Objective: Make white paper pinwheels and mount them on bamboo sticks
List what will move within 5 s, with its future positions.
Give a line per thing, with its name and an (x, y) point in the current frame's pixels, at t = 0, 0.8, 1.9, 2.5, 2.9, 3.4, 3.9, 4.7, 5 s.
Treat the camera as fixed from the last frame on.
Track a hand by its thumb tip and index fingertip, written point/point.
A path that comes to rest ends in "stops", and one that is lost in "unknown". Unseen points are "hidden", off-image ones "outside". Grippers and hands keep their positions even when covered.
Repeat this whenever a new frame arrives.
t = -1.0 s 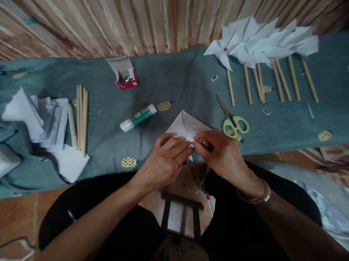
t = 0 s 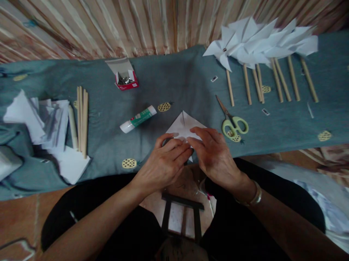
white paper pinwheel: (187, 138) (186, 138) (184, 145) stops
left hand: (185, 159)/(194, 153) (178, 153)/(184, 152) (176, 159)/(187, 155) (180, 163)/(189, 158) (180, 163)/(189, 159) (180, 164)/(190, 160) (181, 165)/(190, 160) (180, 165)/(192, 159) (181, 165)/(193, 158)
right hand: (196, 147)/(186, 142) (212, 133)/(199, 124) (198, 157)/(194, 159) (194, 151)/(192, 146) (195, 148)/(191, 150) (192, 146)/(189, 144) (191, 147)/(189, 145) (191, 146)/(189, 149) (193, 148)/(190, 151)

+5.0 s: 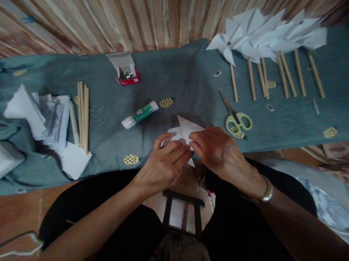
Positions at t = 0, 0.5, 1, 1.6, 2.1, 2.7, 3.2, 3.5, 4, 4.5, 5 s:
left hand: (183, 161)/(195, 154) (184, 160)/(194, 153) (185, 160)/(194, 153) (172, 149)/(174, 145) (177, 152)/(178, 143) (169, 131)/(176, 127) (177, 138)/(188, 133) (181, 154)/(193, 152) (182, 155)/(192, 154) (182, 156)/(191, 154) (200, 181)/(203, 183)
right hand: (195, 143)/(192, 147) (195, 143)/(192, 148) (195, 147)/(186, 145) (193, 147)/(183, 144) (208, 134)/(195, 121) (212, 144)/(199, 129) (203, 160)/(195, 150) (202, 155)/(197, 154) (200, 153)/(196, 156) (198, 142)/(196, 146) (197, 140)/(197, 145)

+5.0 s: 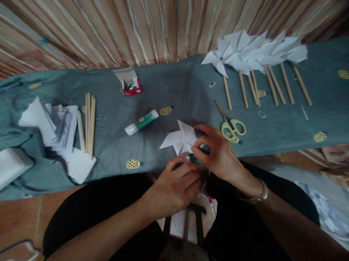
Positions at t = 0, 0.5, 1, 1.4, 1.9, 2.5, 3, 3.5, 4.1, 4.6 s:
left hand: (198, 184)/(202, 186) (200, 182)/(196, 189) (200, 181)/(197, 184) (202, 180)/(196, 186) (201, 180)/(197, 184) (200, 180)/(196, 185) (201, 180)/(195, 185) stops
right hand: (195, 145)/(195, 150) (195, 145)/(194, 150) (195, 144)/(194, 149) (195, 144)/(194, 149) (195, 149)/(184, 147) (201, 148)/(185, 140) (190, 151)/(177, 147) (191, 151)/(178, 145) (201, 145)/(185, 135) (197, 140)/(193, 126)

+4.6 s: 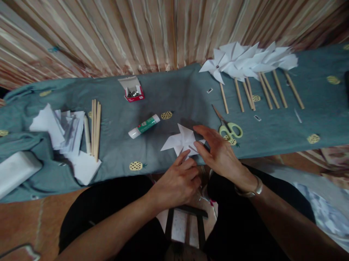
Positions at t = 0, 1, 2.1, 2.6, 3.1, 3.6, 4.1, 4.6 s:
left hand: (199, 179)/(193, 186) (198, 181)/(195, 187) (201, 181)/(196, 185) (202, 180)/(197, 184) (202, 180)/(198, 185) (191, 178)/(195, 185) (159, 158)/(166, 160) (168, 163)/(169, 157)
right hand: (197, 143)/(192, 130) (194, 147)/(194, 151) (193, 146)/(193, 151) (192, 146)/(191, 148) (191, 150)/(182, 149) stops

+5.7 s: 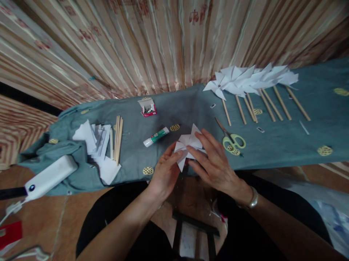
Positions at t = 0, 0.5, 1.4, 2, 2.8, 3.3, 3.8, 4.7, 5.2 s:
white paper pinwheel: (188, 146) (188, 146) (196, 145) (193, 144) (192, 142) (171, 132) (150, 130) (104, 125) (106, 125)
left hand: (185, 151)/(182, 142) (188, 149)/(182, 138) (196, 149)/(186, 128) (192, 146)/(183, 129) (190, 144)/(181, 126) (171, 137)/(149, 110) (148, 137)/(137, 118) (100, 130)/(98, 126) (104, 130)/(104, 126)
right hand: (192, 162)/(185, 149) (196, 164)/(188, 148) (197, 146)/(201, 128) (197, 146)/(199, 130) (194, 145)/(198, 131) (202, 134)/(202, 126) (195, 134)/(196, 125) (148, 110)/(148, 109) (146, 109)/(147, 109)

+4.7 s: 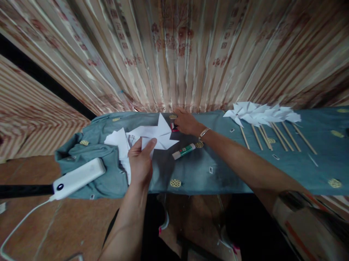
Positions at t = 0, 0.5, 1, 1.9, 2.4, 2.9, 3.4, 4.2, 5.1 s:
white paper pinwheel: (160, 136) (161, 136) (164, 135) (193, 142) (202, 142) (207, 144) (221, 148) (224, 151) (223, 152)
left hand: (158, 139)/(154, 135) (161, 139)/(158, 136) (164, 139)/(161, 136) (192, 145)/(189, 141) (203, 144)/(201, 142) (206, 145)/(204, 144) (220, 149)/(217, 151) (224, 152)/(222, 152) (223, 155)/(220, 156)

